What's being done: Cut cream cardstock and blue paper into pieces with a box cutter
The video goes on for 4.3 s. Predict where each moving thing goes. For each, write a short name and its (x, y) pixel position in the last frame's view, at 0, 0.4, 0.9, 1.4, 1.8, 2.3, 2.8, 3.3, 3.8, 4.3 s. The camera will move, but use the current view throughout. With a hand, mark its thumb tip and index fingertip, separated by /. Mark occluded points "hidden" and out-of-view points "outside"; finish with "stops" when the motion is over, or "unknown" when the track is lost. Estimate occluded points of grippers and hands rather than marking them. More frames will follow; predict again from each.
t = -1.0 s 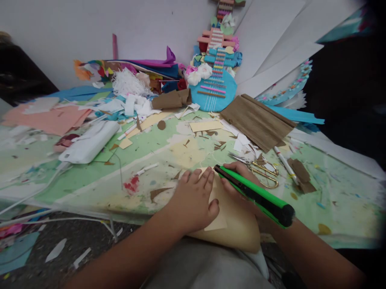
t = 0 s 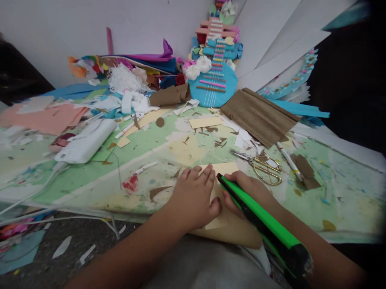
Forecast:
green box cutter: (261, 221) (266, 229) (273, 243) (280, 261) (285, 277) outside (329, 283) (228, 182) (224, 185) (218, 171)
large cream cardstock sheet: (223, 215) (223, 215) (223, 215) (223, 215) (223, 215) (223, 215) (223, 215) (223, 215) (221, 226) (174, 230)
left hand: (218, 197)/(215, 172) (218, 197)/(215, 172) (218, 197)/(214, 172) (218, 197)/(214, 172) (217, 197)/(214, 172) (216, 196)/(214, 172) (216, 198)/(215, 174) (221, 204)/(207, 204) (186, 233)/(184, 221) (136, 198)/(137, 185)
right hand: (227, 191)/(228, 185) (229, 196)/(229, 192) (234, 207)/(234, 206) (239, 222)/(238, 219) (246, 240)/(243, 235) (248, 256)/(243, 250) (259, 214)/(263, 202) (214, 182)/(215, 164) (217, 176)/(217, 168) (220, 167)/(220, 154)

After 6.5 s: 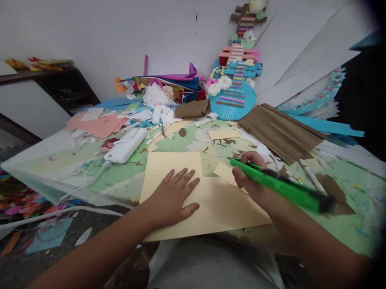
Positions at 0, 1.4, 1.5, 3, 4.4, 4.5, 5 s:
green box cutter: hidden (246, 190) (248, 194) (237, 208) (234, 229) (235, 231) (236, 237)

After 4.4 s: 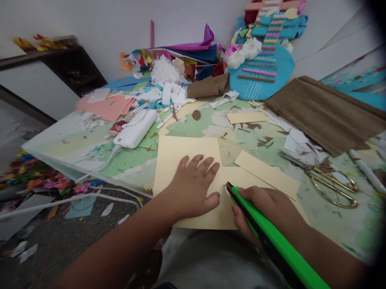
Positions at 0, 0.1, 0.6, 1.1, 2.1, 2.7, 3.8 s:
green box cutter: (274, 239) (275, 241) (280, 250) (263, 192) (250, 146) (242, 144) (242, 144)
long cream cardstock strip: (267, 174) (267, 174) (267, 174) (271, 165) (277, 153) stops
right hand: (238, 204)/(243, 208) (239, 207)/(244, 211) (241, 214)/(244, 216) unknown

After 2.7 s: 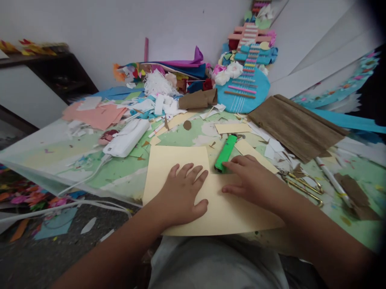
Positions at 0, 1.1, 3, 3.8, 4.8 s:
large cream cardstock sheet: (202, 194) (202, 194) (202, 194) (196, 198) (168, 226)
left hand: (206, 200)/(207, 174) (206, 201)/(210, 175) (210, 209)/(212, 188) (200, 242)/(207, 190) (194, 211)/(184, 184)
right hand: (224, 188)/(223, 171) (226, 179)/(229, 182) (295, 121)/(310, 100) (324, 235)/(306, 204) unknown

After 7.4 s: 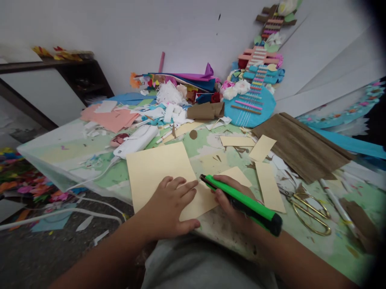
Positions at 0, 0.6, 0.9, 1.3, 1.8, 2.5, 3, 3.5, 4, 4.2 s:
green box cutter: (241, 201) (237, 207) (239, 210) (237, 211) (239, 222) (237, 214) stops
left hand: (198, 226)/(198, 194) (198, 222)/(197, 197) stops
right hand: (217, 190)/(212, 181) (215, 195)/(208, 186) (214, 196)/(208, 186) (214, 197)/(207, 186) (214, 202)/(208, 191) (215, 197)/(209, 187) stops

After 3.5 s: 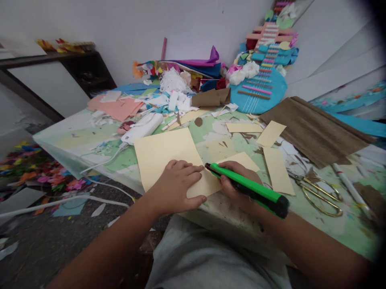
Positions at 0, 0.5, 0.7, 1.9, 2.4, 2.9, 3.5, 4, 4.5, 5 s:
green box cutter: (247, 189) (247, 189) (247, 190) (246, 193) (248, 199) (255, 211) (264, 230) (275, 240) (297, 242) (273, 210)
left hand: (204, 199)/(204, 180) (205, 200)/(204, 180) (205, 200)/(204, 180) (205, 200)/(203, 180) (205, 198)/(206, 172) stops
right hand: (223, 177)/(218, 169) (223, 178)/(218, 169) (222, 178)/(218, 169) (222, 181)/(218, 170) (221, 183)/(220, 179) unknown

